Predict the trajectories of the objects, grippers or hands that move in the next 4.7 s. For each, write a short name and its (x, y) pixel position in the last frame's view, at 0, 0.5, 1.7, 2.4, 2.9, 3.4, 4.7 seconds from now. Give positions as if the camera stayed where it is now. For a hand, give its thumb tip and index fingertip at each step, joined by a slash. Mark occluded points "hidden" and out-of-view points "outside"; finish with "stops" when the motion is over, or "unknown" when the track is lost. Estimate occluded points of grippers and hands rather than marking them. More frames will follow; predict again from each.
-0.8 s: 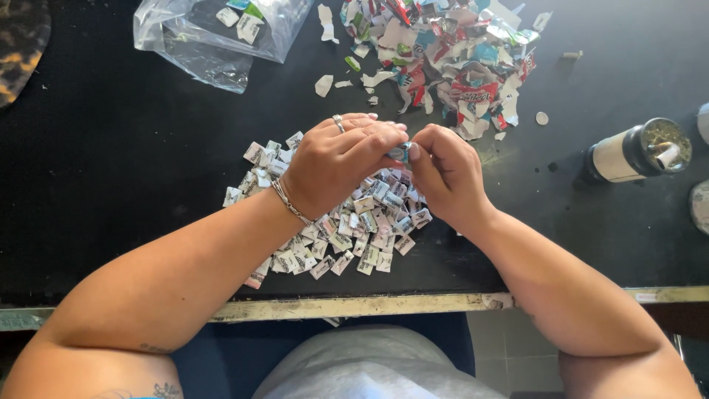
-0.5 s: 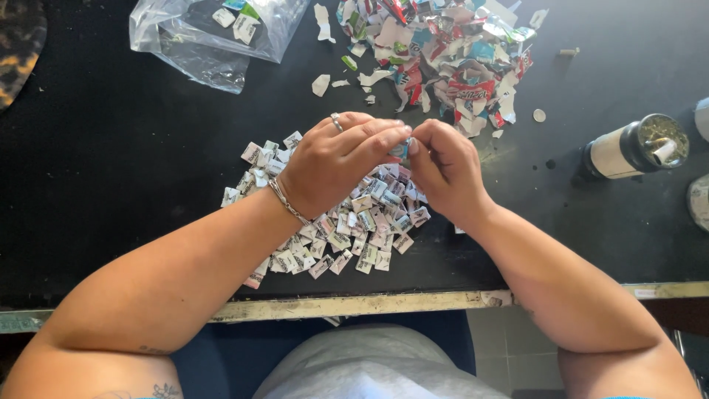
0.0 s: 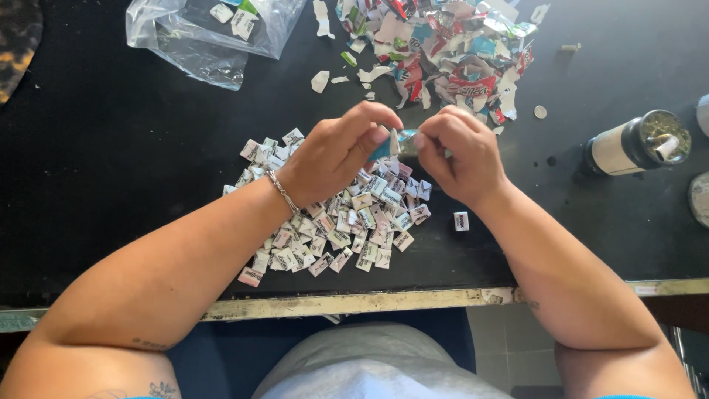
teal chewing gum pack: (387, 145) (388, 137) (392, 145) (397, 132) (400, 142) (399, 133) (379, 118)
left hand: (376, 134)/(398, 122) (389, 143)/(396, 125) (392, 134)/(401, 127) (379, 113)/(373, 125) (379, 113)/(364, 139) (367, 103)/(358, 132) (391, 132)/(387, 98)
right hand: (421, 131)/(421, 140) (515, 53)/(520, 95) (412, 148)/(410, 137) (416, 135)/(413, 132) (407, 160)/(407, 140) (424, 151)/(412, 146) (439, 146)/(433, 160)

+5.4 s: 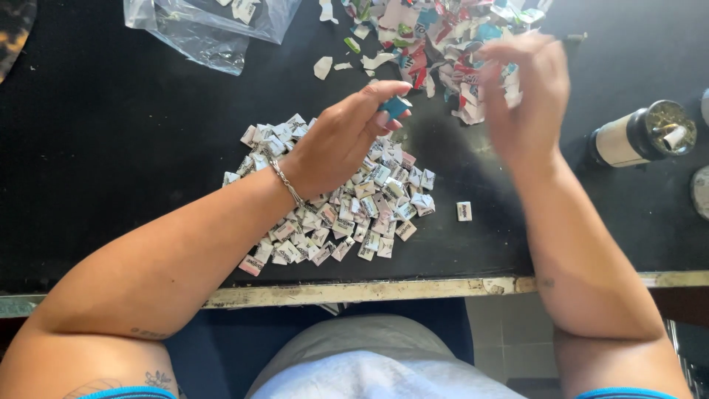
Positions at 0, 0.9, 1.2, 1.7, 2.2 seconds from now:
teal chewing gum pack: (394, 107) (402, 118) (394, 135) (407, 144) (406, 142)
left hand: (383, 114)/(405, 91) (388, 117)/(404, 104) (406, 142)/(412, 131) (408, 142)/(418, 161) (402, 144)/(414, 157)
right hand: (498, 61)/(484, 57) (414, 120)/(423, 119) (409, 136)/(411, 126) (409, 143)/(419, 142) (405, 140)/(416, 141)

